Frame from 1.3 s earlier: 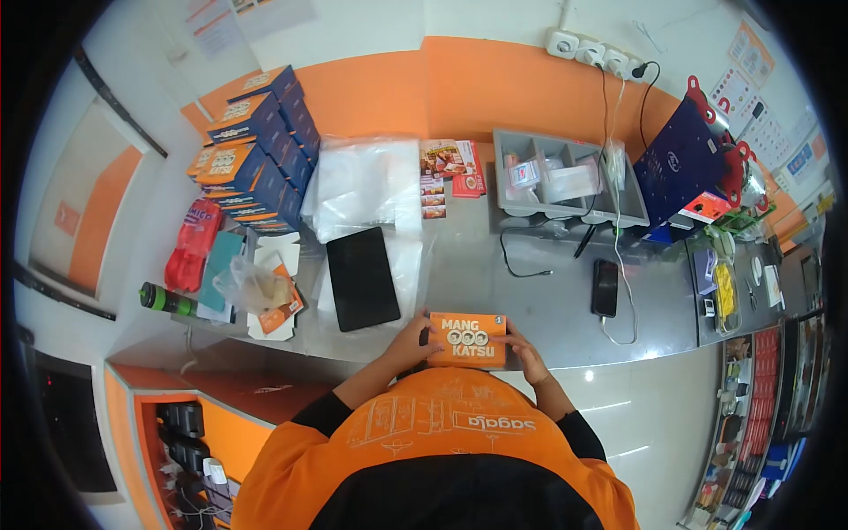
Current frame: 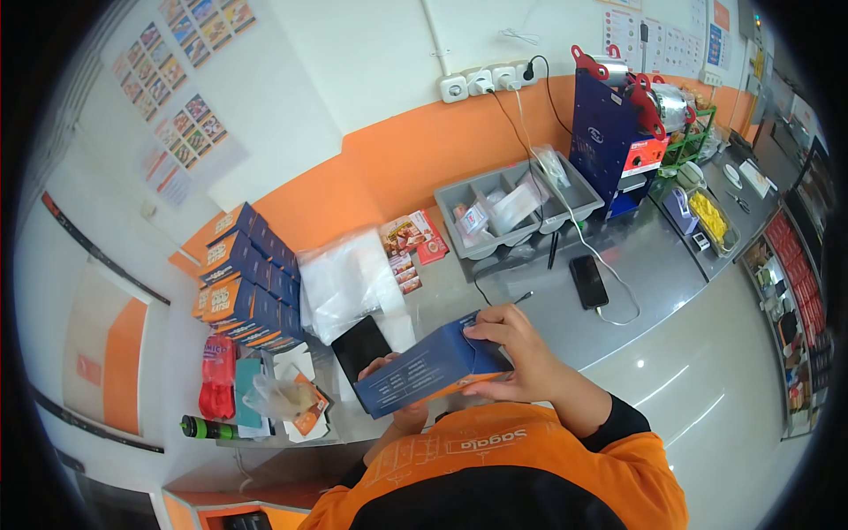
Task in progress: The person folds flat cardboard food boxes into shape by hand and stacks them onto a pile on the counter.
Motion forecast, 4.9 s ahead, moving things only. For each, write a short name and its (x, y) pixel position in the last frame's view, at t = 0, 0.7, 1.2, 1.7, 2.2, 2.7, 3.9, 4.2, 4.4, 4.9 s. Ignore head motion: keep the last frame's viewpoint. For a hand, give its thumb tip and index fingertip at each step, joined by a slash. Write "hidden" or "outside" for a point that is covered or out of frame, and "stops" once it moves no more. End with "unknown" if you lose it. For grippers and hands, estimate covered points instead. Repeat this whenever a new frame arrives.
orange and blue Mang Katsu box: (432, 367) (442, 369) (443, 357) (379, 384) (325, 420) (312, 424) (448, 385) (457, 380) (465, 376) (462, 373)
left hand: (413, 399)/(376, 368) (425, 400)/(388, 365) (407, 369)/(390, 346) (357, 392)/(348, 387) (310, 420)/(304, 408) (289, 437)/(270, 417) (443, 393)/(432, 368) (458, 400)/(456, 379) (468, 402)/(456, 364) (465, 387)/(461, 366)
right hand: (469, 392)/(471, 335) (488, 383)/(503, 316) (481, 374)/(510, 308) (428, 371)/(429, 320) (348, 408)/(354, 360) (341, 401)/(349, 359) (453, 374)/(452, 347) (462, 371)/(454, 348) (466, 368)/(456, 347) (488, 384)/(466, 371)

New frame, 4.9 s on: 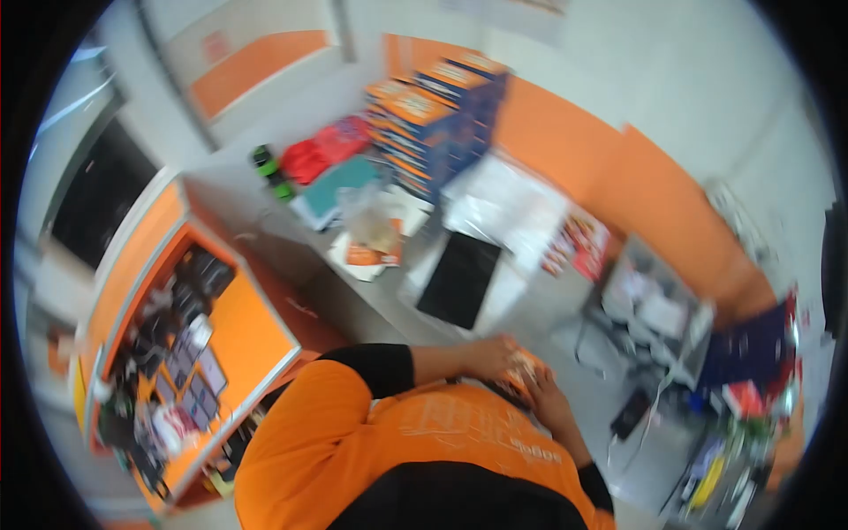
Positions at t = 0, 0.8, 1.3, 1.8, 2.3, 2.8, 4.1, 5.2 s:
orange and blue Mang Katsu box: (522, 371) (517, 375) (518, 374) (526, 310) (404, 83) (409, 86) hidden hidden
left hand: (508, 380)/(523, 364) (480, 381)/(506, 373) (479, 381)/(493, 377) (409, 311)/(413, 303) (323, 325)/(325, 320) (334, 317)/(338, 312) (567, 529)/outside unknown
right hand: (523, 398)/(525, 373) (513, 408)/(518, 386) (509, 410)/(520, 384) (534, 350)/(555, 321) (407, 109)/(429, 80) (443, 194)/(460, 168) outside outside

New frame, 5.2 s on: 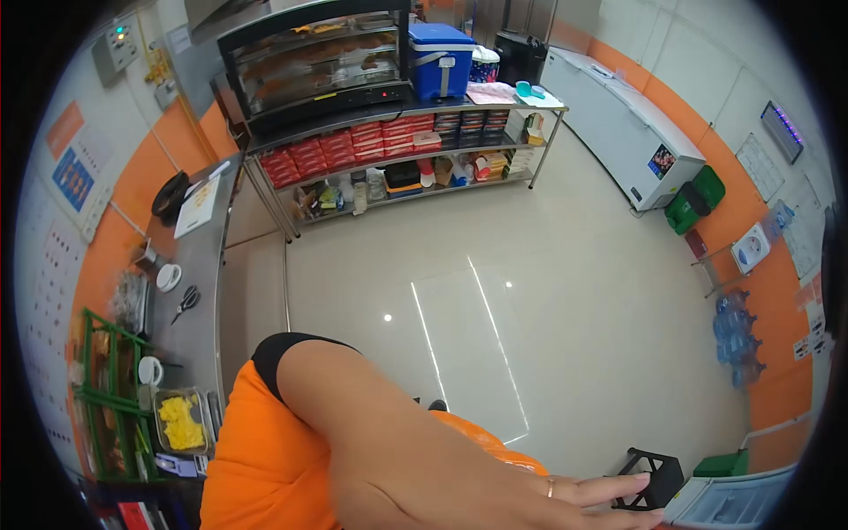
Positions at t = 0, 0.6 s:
left hand: outside (543, 117)/(560, 129)
right hand: (522, 474)/(522, 476) (571, 339)/(570, 346)

